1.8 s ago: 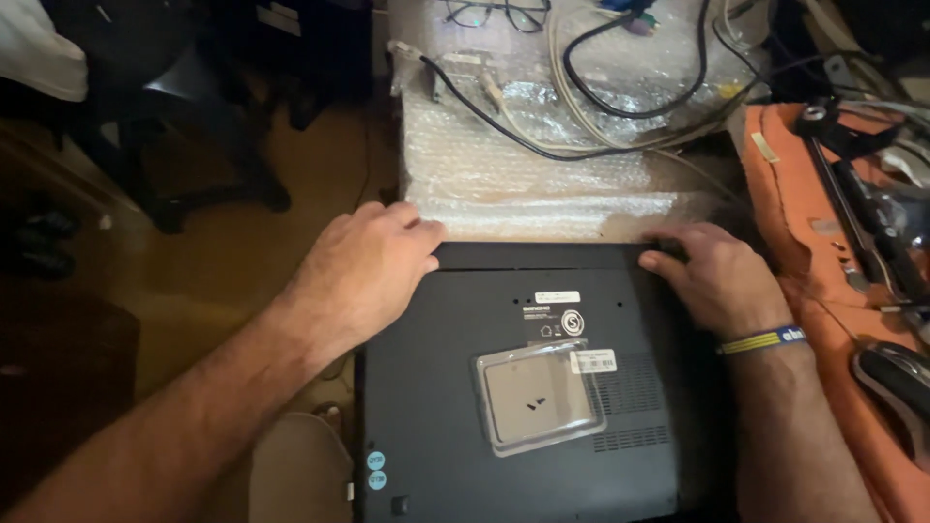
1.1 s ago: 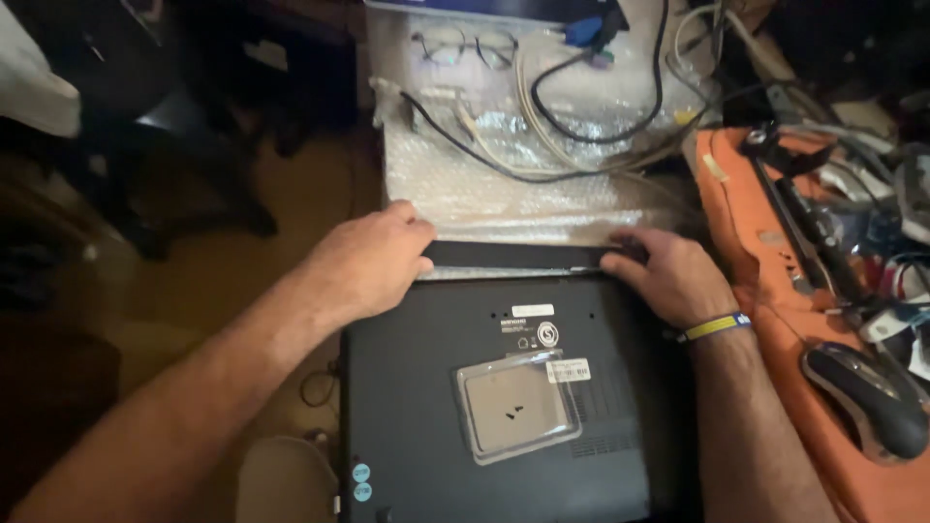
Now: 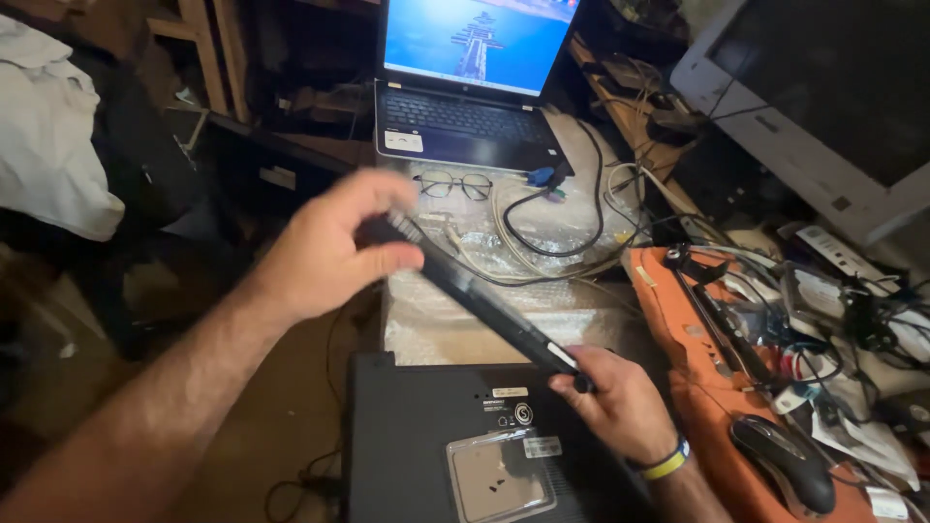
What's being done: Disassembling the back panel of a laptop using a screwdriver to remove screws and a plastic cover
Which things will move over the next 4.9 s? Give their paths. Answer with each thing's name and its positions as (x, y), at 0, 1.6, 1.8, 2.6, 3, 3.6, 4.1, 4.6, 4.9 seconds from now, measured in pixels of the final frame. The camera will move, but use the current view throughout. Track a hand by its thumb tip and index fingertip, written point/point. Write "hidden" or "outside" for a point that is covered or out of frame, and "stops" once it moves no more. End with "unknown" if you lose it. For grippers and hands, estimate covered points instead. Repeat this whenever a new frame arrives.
long black laptop battery: (487, 302) (553, 205) stops
green and black screwdriver: hidden (620, 162) (645, 249) (709, 479) (676, 480) (607, 399) (581, 379) (561, 367) (511, 374)
left hand: (414, 262)/(404, 215) outside outside outside outside/(224, 517) outside/(224, 521) outside/(234, 513) (222, 521)/(242, 504) outside/(239, 507)
right hand: (556, 380)/(562, 363) (609, 167)/(622, 167) (681, 201)/(673, 202) (729, 481)/(735, 483) (700, 484)/(697, 481) (621, 399)/(630, 392) (580, 380)/(600, 367) (564, 371)/(568, 354) (515, 382)/(527, 364)

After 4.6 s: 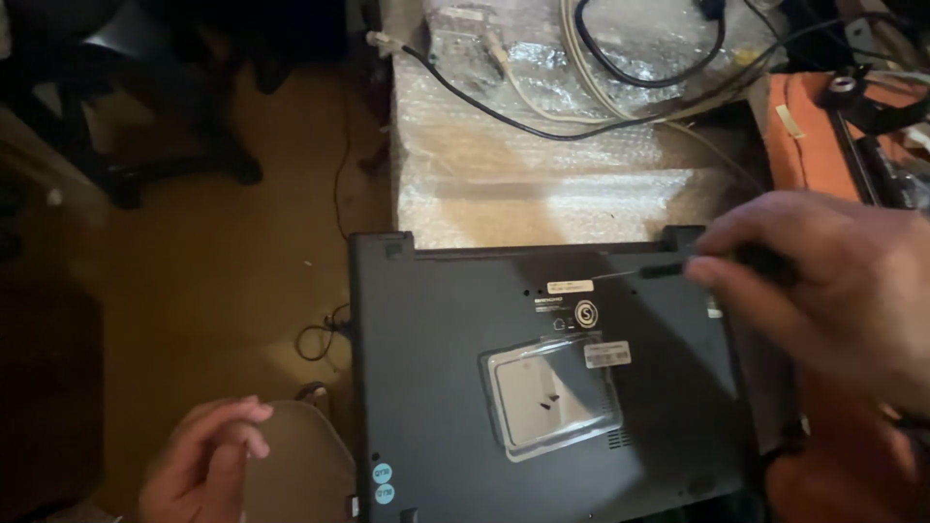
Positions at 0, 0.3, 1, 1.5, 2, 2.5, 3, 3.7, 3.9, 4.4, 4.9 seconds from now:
green and black screwdriver: (683, 269) (605, 277) (512, 235) (440, 203) (418, 204) (390, 185) (390, 226) (381, 210) (377, 204) (363, 218) (355, 219)
left hand: (233, 434)/(255, 412) (232, 441)/(252, 416) (267, 428)/(283, 394) (321, 268)/(333, 234) (309, 245)/(329, 215) (346, 226)/(380, 203) (358, 238)/(375, 213) (358, 253)/(367, 224) (354, 266)/(350, 218) (357, 278)/(357, 226) (358, 277)/(357, 228)
right hand: (689, 276)/(696, 249) (611, 289)/(631, 262) (570, 292)/(576, 268) (442, 228)/(448, 188) (418, 230)/(421, 182) (349, 205)/(459, 182) (371, 188)/(469, 176) (369, 176)/(418, 191) (348, 206)/(398, 188) (352, 208)/(387, 181) (352, 220)/(362, 192)

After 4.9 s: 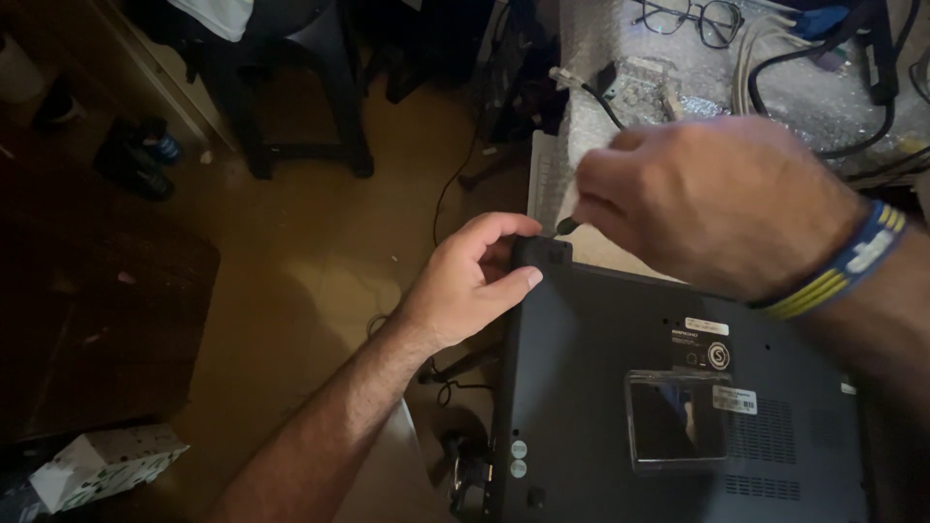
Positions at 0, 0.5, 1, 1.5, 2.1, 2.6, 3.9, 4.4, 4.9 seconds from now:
green and black screwdriver: (570, 222) (581, 210) (581, 222) (697, 252) outside outside outside (892, 307) (904, 289)
left hand: (533, 274)/(539, 232) (533, 269)/(543, 237) (510, 241)/(535, 244) (523, 241)/(529, 253) (505, 239)/(499, 254) (496, 245)/(492, 252) (491, 381)/(509, 373) (726, 458)/(691, 461) (713, 436)/(717, 442)
right hand: (568, 222)/(580, 201) (576, 232)/(576, 187) (606, 211)/(562, 204) (716, 257)/(694, 234) outside outside outside (897, 298)/outside (897, 303)/(909, 271)

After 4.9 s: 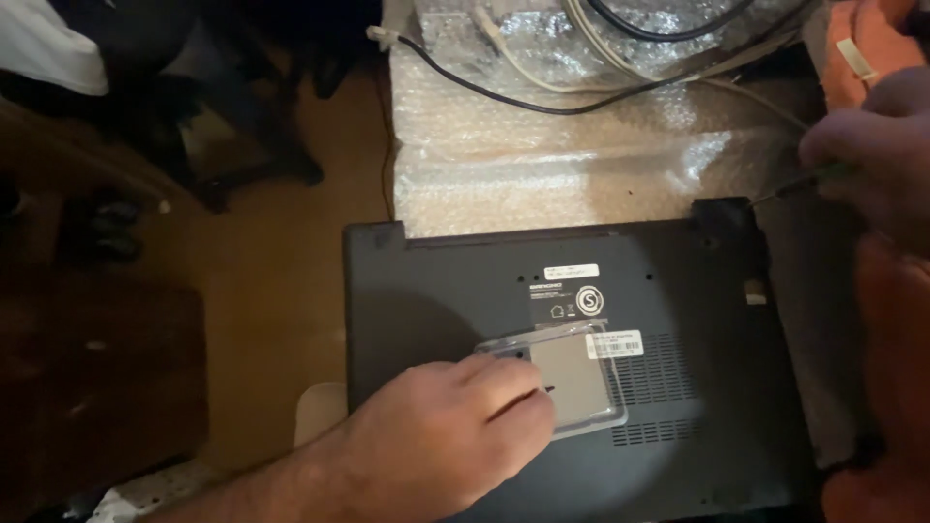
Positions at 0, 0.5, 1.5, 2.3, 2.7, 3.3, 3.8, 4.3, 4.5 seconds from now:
green and black screwdriver: (825, 171) (821, 184) (850, 169) (843, 177) (854, 173) outside outside (901, 218) (867, 206)
left hand: (515, 420)/(520, 425) (458, 334)/(457, 296) (510, 505)/(532, 326) (518, 488)/(522, 315) (491, 493)/(509, 306) (724, 200)/(739, 210) (746, 204)/(745, 217) (703, 197)/(759, 205) (708, 201)/(750, 201)
right hand: (822, 189)/(826, 149) (849, 195)/(830, 174) (823, 203)/(839, 149) (841, 184)/(830, 167) (856, 195)/(838, 161) outside outside (900, 239)/outside (865, 225)/(896, 185)

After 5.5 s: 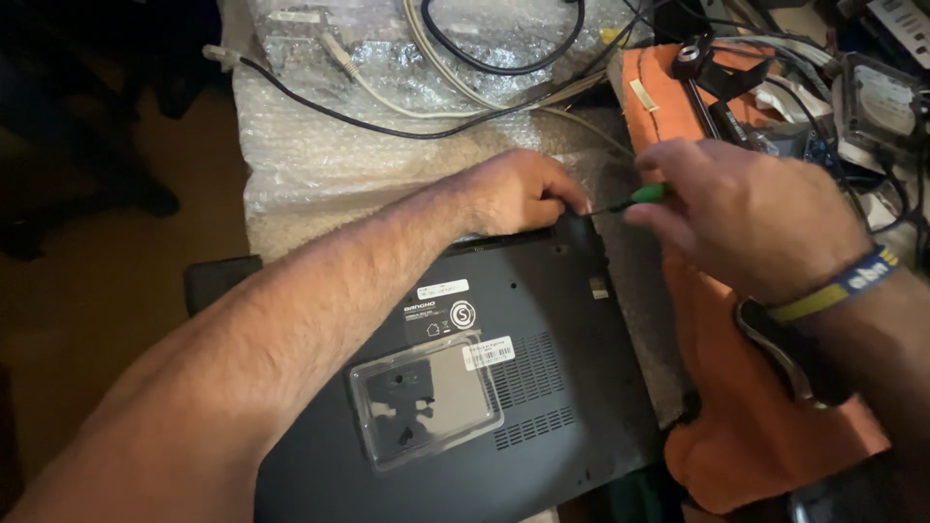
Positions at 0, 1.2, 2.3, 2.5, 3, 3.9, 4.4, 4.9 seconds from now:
green and black screwdriver: (648, 193) (627, 199) (606, 223) (612, 228) (614, 206) (616, 165) (595, 227) (611, 213)
left hand: (556, 207)/(588, 209) (588, 214)/(582, 217) (593, 215)/(588, 212) (581, 207)/(585, 207) (585, 222)/(600, 219) (600, 167)/(641, 184) (406, 442)/(422, 446) outside
right hand: (633, 206)/(658, 170) (646, 214)/(646, 196) (622, 247)/(608, 222) (593, 251)/(626, 200) (607, 233)/(592, 215) (609, 231)/(622, 208) (591, 219)/(636, 202) (596, 226)/(619, 193)

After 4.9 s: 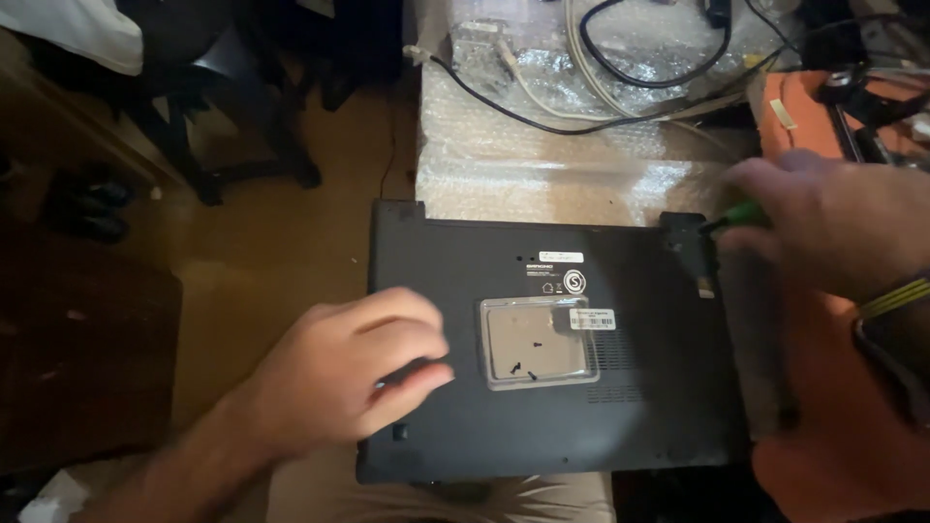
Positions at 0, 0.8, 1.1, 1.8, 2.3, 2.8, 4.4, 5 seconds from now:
green and black screwdriver: (740, 214) (740, 218) (747, 211) (760, 211) (807, 260) (773, 308) hidden hidden
left hand: (446, 366)/(435, 359) (353, 403)/(349, 398) (351, 398)/(346, 393) (353, 386)/(351, 371) (485, 329)/(481, 312) (595, 348)/(573, 356) (375, 420)/(343, 352) (354, 435)/(321, 357)
right hand: (723, 223)/(751, 197) (744, 224)/(738, 207) (745, 225)/(733, 199) (768, 225)/(763, 196) (804, 276)/(793, 245) (783, 328)/(771, 290) unknown

